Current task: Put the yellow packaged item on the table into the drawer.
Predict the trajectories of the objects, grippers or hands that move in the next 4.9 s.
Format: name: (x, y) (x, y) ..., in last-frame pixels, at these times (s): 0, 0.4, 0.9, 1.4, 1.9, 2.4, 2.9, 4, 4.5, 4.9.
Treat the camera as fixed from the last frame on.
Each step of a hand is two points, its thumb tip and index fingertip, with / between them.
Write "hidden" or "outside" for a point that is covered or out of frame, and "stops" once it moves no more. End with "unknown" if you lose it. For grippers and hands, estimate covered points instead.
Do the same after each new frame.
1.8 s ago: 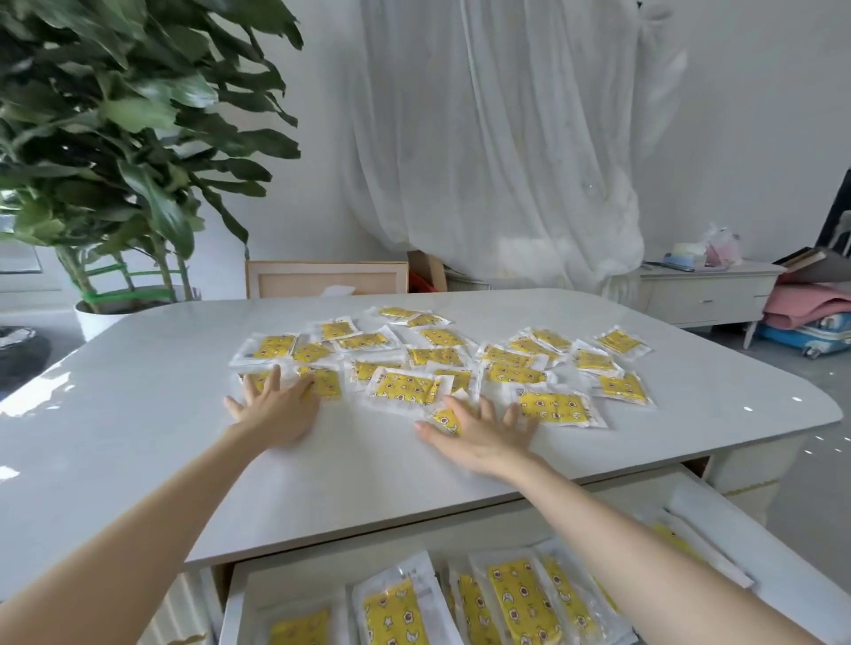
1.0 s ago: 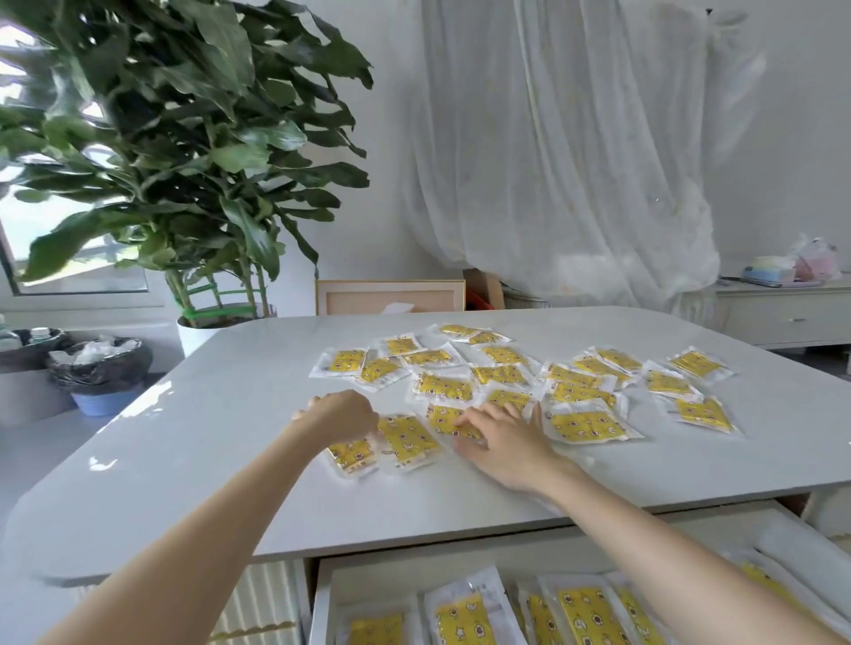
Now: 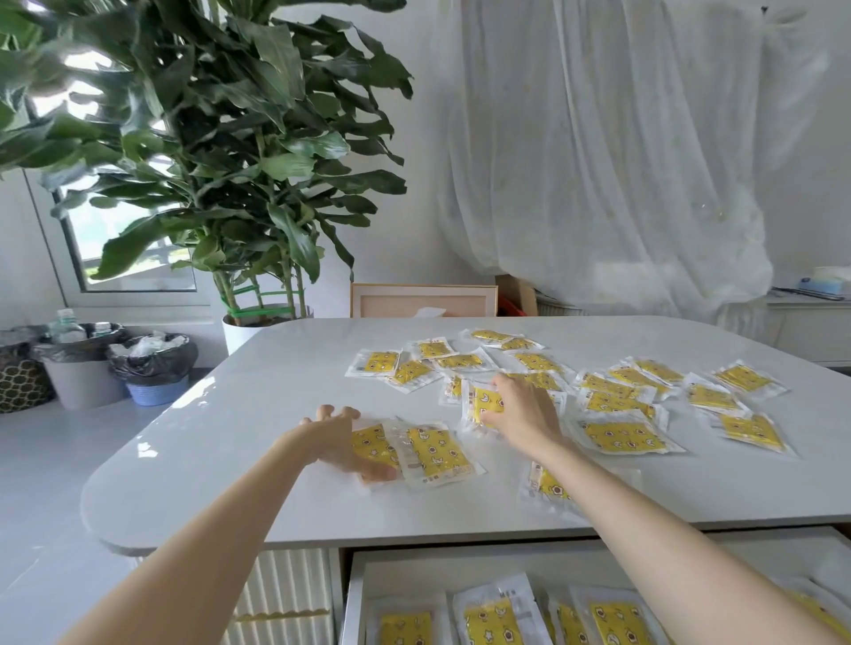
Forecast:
yellow packet in clear wrapper: (375, 450) (370, 451) (364, 449) (374, 455) (372, 418) (402, 440) (424, 442) (554, 629) outside outside
yellow packet in clear wrapper: (436, 451) (433, 450) (430, 458) (452, 459) (446, 424) (448, 426) (454, 427) (723, 643) (754, 639) (750, 636)
yellow packet in clear wrapper: (487, 406) (435, 427) (420, 443) (444, 448) (456, 415) (460, 417) (463, 412) (720, 616) (755, 620) (800, 610)
left hand: (395, 473)/(359, 411) (381, 463)/(347, 418) (371, 460)/(342, 415) (378, 471)/(371, 420) (379, 431)/(378, 364) (409, 406)/(420, 422) (426, 418)/(434, 426) (552, 632)/(573, 598) outside/(646, 643) outside/(648, 636)
right hand: (481, 407)/(493, 383) (423, 406)/(443, 410) (386, 465)/(432, 415) (415, 477)/(458, 430) (419, 409)/(460, 391) (421, 398)/(468, 372) (462, 407)/(473, 401) (729, 609)/(732, 591) (774, 605)/(777, 601) (813, 584)/(833, 560)

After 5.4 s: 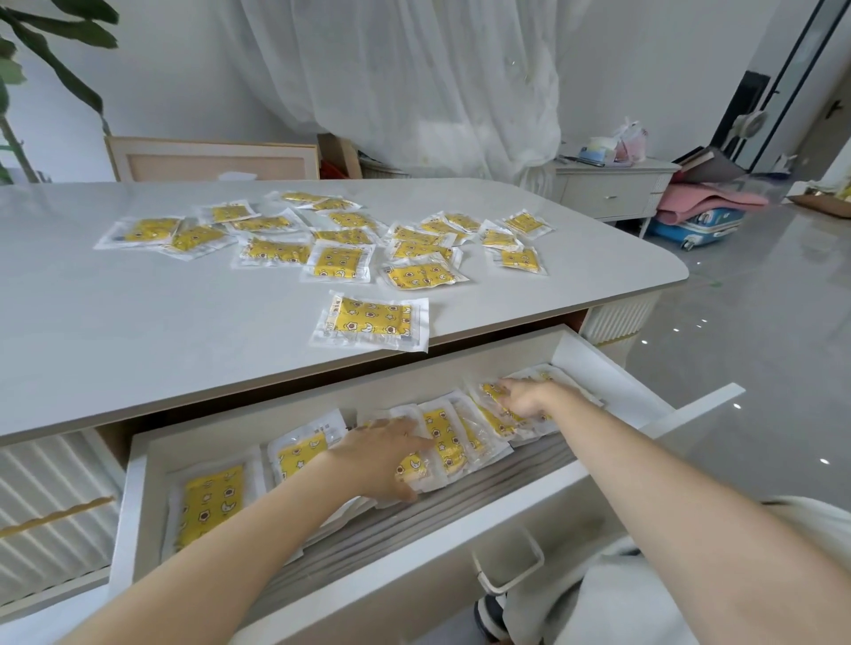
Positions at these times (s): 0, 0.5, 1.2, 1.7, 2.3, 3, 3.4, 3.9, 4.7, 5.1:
yellow packet in clear wrapper: (408, 465) (410, 459) (398, 450) stops
yellow packet in clear wrapper: (372, 319) (372, 319) (371, 323) (337, 319) (281, 311) (282, 227) (394, 225) (381, 260) (308, 236) (285, 255)
yellow packet in clear wrapper: (422, 275) (422, 275) (422, 275) (418, 255) (397, 273) (307, 238) (409, 232) (395, 264) (330, 245) (305, 260)
yellow packet in clear wrapper: (338, 262) (338, 262) (338, 262) (338, 262) (338, 262) (328, 260) (323, 260) (299, 289) (254, 268) (236, 259)
left hand: (420, 492)/(441, 439) (430, 457)/(447, 422) (341, 312)/(352, 289) (346, 327)/(341, 288) (305, 319)/(297, 256) (258, 212)/(275, 218) (311, 269)/(320, 259) (321, 288)/(295, 270) (275, 245)/(281, 254) (267, 250)/(250, 242)
right hand: (509, 404)/(499, 375) (539, 403)/(501, 374) (405, 332)/(395, 312) (389, 269)/(394, 257) (395, 278)/(420, 252) (304, 212)/(312, 212) (419, 204)/(433, 207) (394, 237)/(410, 229) (322, 212)/(335, 200) (295, 231)/(314, 214)

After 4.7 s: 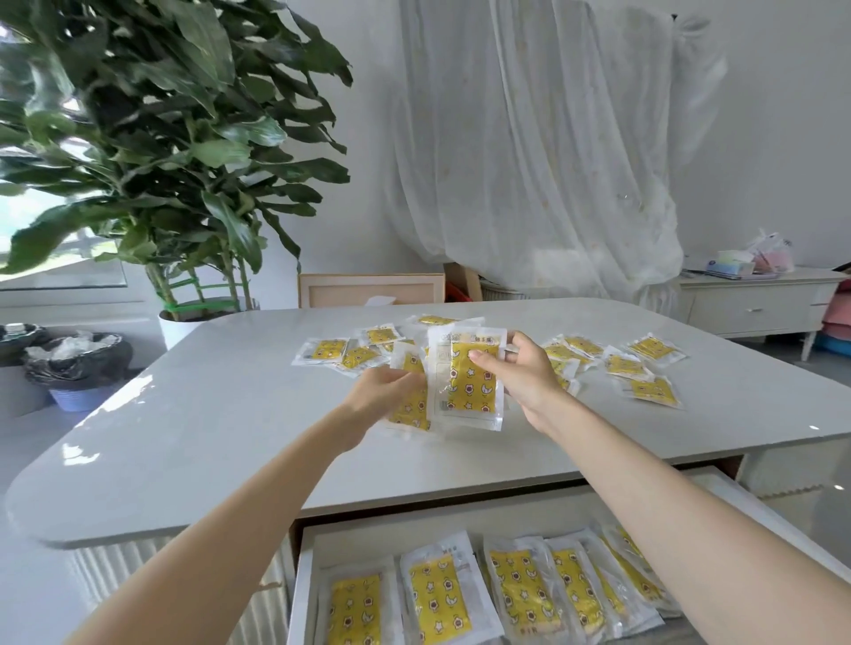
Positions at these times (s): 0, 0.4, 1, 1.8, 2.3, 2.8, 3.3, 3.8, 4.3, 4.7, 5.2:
yellow packet in clear wrapper: (459, 372) (442, 389) (435, 413) (604, 572) (584, 565) (586, 586) (592, 580) (578, 583) stops
yellow packet in clear wrapper: (473, 378) (455, 393) (448, 422) (617, 567) (590, 555) (590, 578) (596, 579) (598, 520) (675, 539) (661, 543) (637, 560)
yellow packet in clear wrapper: (411, 394) (399, 386) (405, 383) (492, 584) (470, 575) (415, 587) (419, 607) (408, 598) stops
left hand: (432, 378)/(433, 384) (427, 383)/(411, 373) (422, 382)/(416, 382) (484, 591)/(511, 564) (458, 589)/(481, 552) (402, 608)/(411, 555) outside/(466, 579) (516, 615)/(518, 549) (574, 584)/(584, 546) (589, 587)/(600, 551) (576, 599)/(589, 560)
right hand: (470, 352)/(479, 341) (451, 370)/(464, 355) (453, 411)/(459, 383) (606, 552)/(595, 559) (583, 544)/(597, 532) (559, 571)/(566, 537) (553, 571)/(549, 527) (618, 520)/(607, 539) (691, 547)/(669, 525) (608, 563)/(622, 514) (609, 590)/(631, 536)

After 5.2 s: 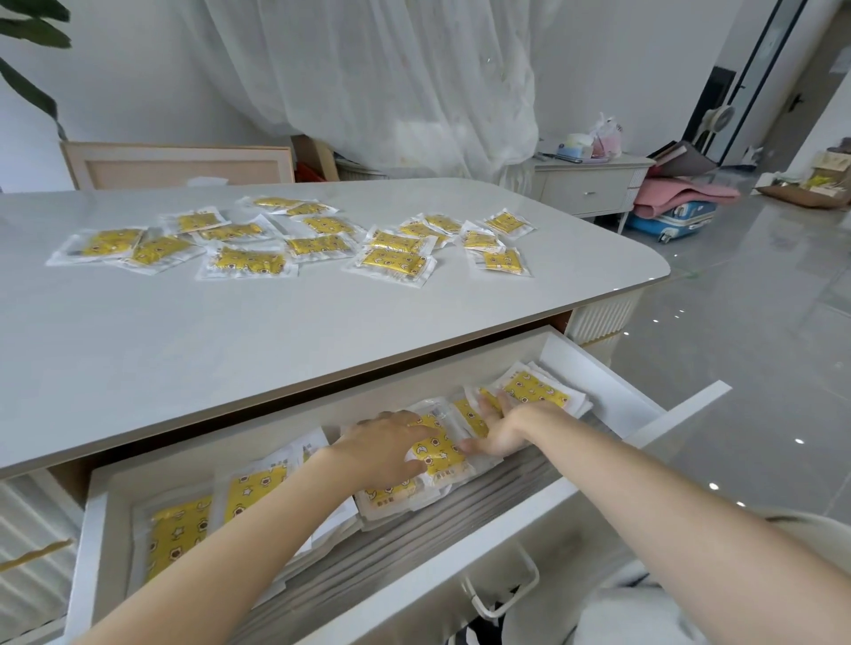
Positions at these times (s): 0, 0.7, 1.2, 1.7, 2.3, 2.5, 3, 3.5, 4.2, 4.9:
yellow packet in clear wrapper: (484, 415) (491, 430) (491, 430) hidden hidden hidden hidden hidden hidden hidden
yellow packet in clear wrapper: (501, 261) (501, 261) (501, 261) (498, 264) (496, 267) (477, 270) (431, 279) (368, 312) (378, 315) (224, 256)
yellow packet in clear wrapper: (394, 261) (394, 261) (394, 261) (396, 256) (400, 267) (392, 268) (265, 288) (162, 344) (95, 383) (151, 293)
yellow packet in clear wrapper: (396, 242) (396, 242) (396, 242) (396, 242) (396, 240) (385, 241) (256, 256) (171, 301) (145, 311) (145, 311)
yellow packet in clear wrapper: (250, 262) (250, 262) (250, 262) (250, 262) (250, 262) (250, 262) (137, 283) (7, 340) outside outside
yellow packet in clear wrapper: (318, 245) (318, 245) (318, 245) (318, 245) (318, 245) (318, 245) (177, 266) (67, 325) (50, 323) (50, 323)
yellow packet in clear wrapper: (480, 241) (480, 241) (480, 241) (478, 240) (477, 240) (453, 240) (340, 250) (281, 293) stops
yellow packet in clear wrapper: (505, 222) (505, 222) (505, 222) (505, 222) (501, 221) (461, 216) (345, 226) (274, 253) stops
yellow packet in clear wrapper: (422, 231) (422, 231) (422, 231) (422, 231) (422, 231) (410, 230) (303, 247) (228, 262) (227, 272) (227, 272)
yellow packet in clear wrapper: (443, 223) (443, 223) (443, 223) (443, 223) (439, 224) (429, 221) (323, 248) hidden hidden hidden
left hand: (429, 461)/(443, 424) (402, 407)/(409, 386) (328, 316)/(340, 295) (398, 264)/(393, 228) (411, 252)/(406, 234) (402, 252)/(395, 237) (276, 269)/(269, 254) (167, 309)/(187, 303) (153, 387)/(133, 339) (147, 275)/(152, 274)
right hand: (460, 445)/(481, 396) (434, 395)/(432, 400) (452, 287)/(449, 270) (460, 235)/(467, 229) (450, 224)/(473, 222) (426, 223)/(435, 221) (315, 248)/(314, 242) (267, 254)/(261, 237) (364, 351)/(388, 308) (240, 262)/(234, 268)

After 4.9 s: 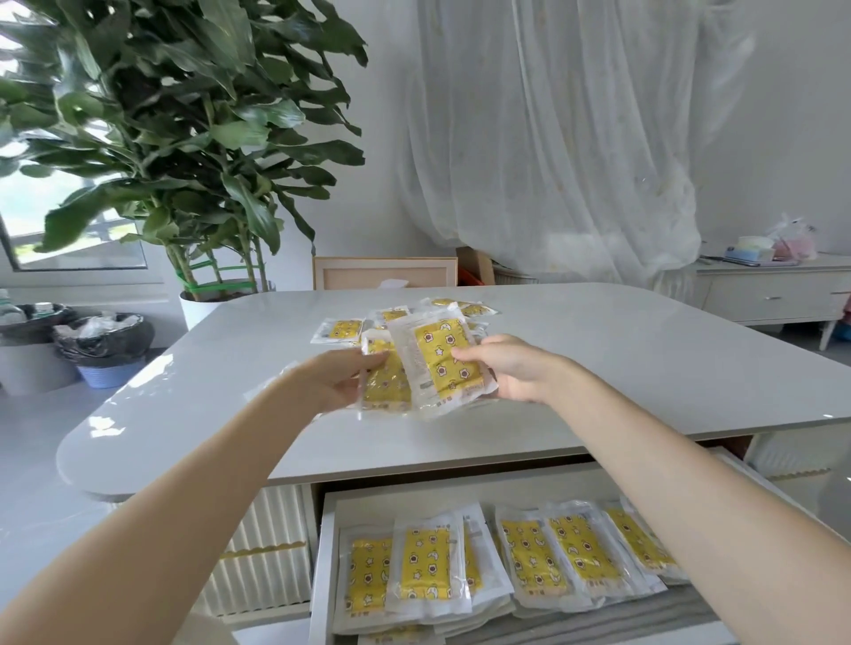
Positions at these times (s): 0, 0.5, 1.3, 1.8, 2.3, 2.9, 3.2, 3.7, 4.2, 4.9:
yellow packet in clear wrapper: (447, 355) (456, 348) (462, 375) (506, 384) (589, 543) (624, 511) (631, 508) (625, 512) (639, 512) (686, 537)
yellow packet in clear wrapper: (388, 372) (443, 359) (453, 383) (487, 391) (586, 569) (617, 525) (626, 523) (619, 526) (602, 537) (595, 538)
yellow packet in clear wrapper: (379, 383) (379, 383) (376, 406) (402, 433) (464, 564) (519, 539) (531, 562) (536, 552) (523, 542) (523, 542)
left hand: (387, 360)/(389, 360) (394, 333)/(405, 333) (414, 410)/(377, 375) (423, 402)/(413, 387) (455, 528)/(460, 529) (497, 514)/(497, 493) (513, 514)/(532, 479) (558, 606)/(549, 527) (606, 586)/(612, 529) (607, 570)/(615, 542)
right hand: (448, 358)/(444, 362) (456, 352)/(462, 343) (470, 371)/(482, 362) (504, 377)/(490, 368) (581, 532)/(579, 548) (626, 508)/(627, 512) (624, 503)/(632, 505) (615, 505)/(637, 514) (627, 478)/(643, 495) (660, 521)/(647, 497)

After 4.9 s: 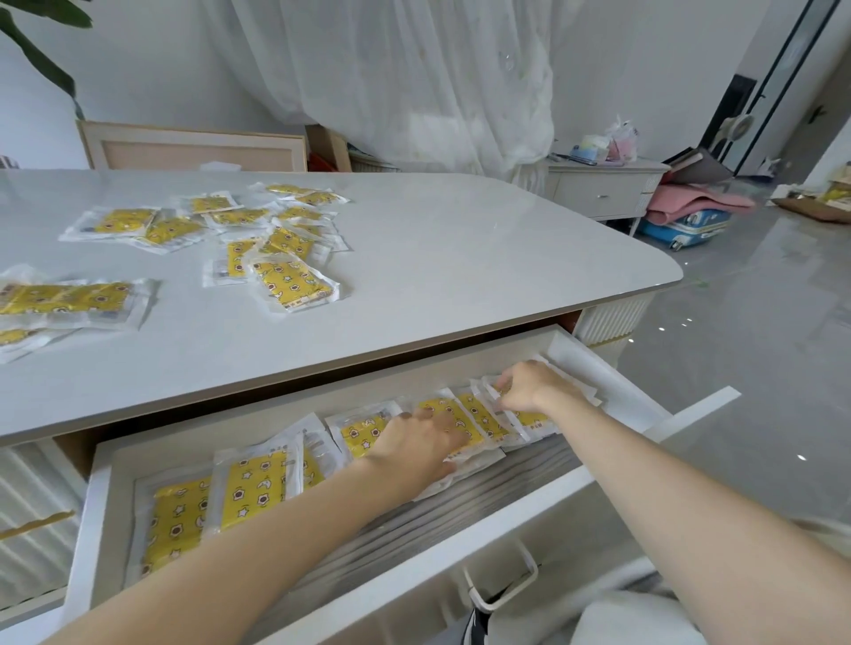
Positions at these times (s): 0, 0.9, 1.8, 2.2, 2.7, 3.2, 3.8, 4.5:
yellow packet in clear wrapper: (13, 332) (13, 332) (13, 332) (13, 332) (13, 332) outside (54, 289) (161, 348)
yellow packet in clear wrapper: (64, 298) (64, 298) (84, 304) (109, 312) (163, 250) (242, 244) (220, 289) (289, 336)
yellow packet in clear wrapper: (290, 282) (290, 282) (214, 296) (231, 312) (215, 238) (247, 228) (229, 280) (277, 314)
yellow packet in clear wrapper: (286, 243) (286, 243) (266, 244) stops
left hand: (457, 454)/(466, 426) (401, 406)/(411, 394) (95, 312)/(76, 265) (137, 330)/(95, 282) (158, 235)/(162, 244) (42, 265)/outside (78, 311)/(75, 258) (187, 340)/(201, 311)
right hand: (507, 399)/(497, 380) (441, 342)/(437, 353) (214, 285)/(238, 302) (198, 330)/(246, 287) (207, 238)/(217, 243) (245, 220)/(264, 223) (213, 280)/(255, 260) (259, 327)/(269, 304)

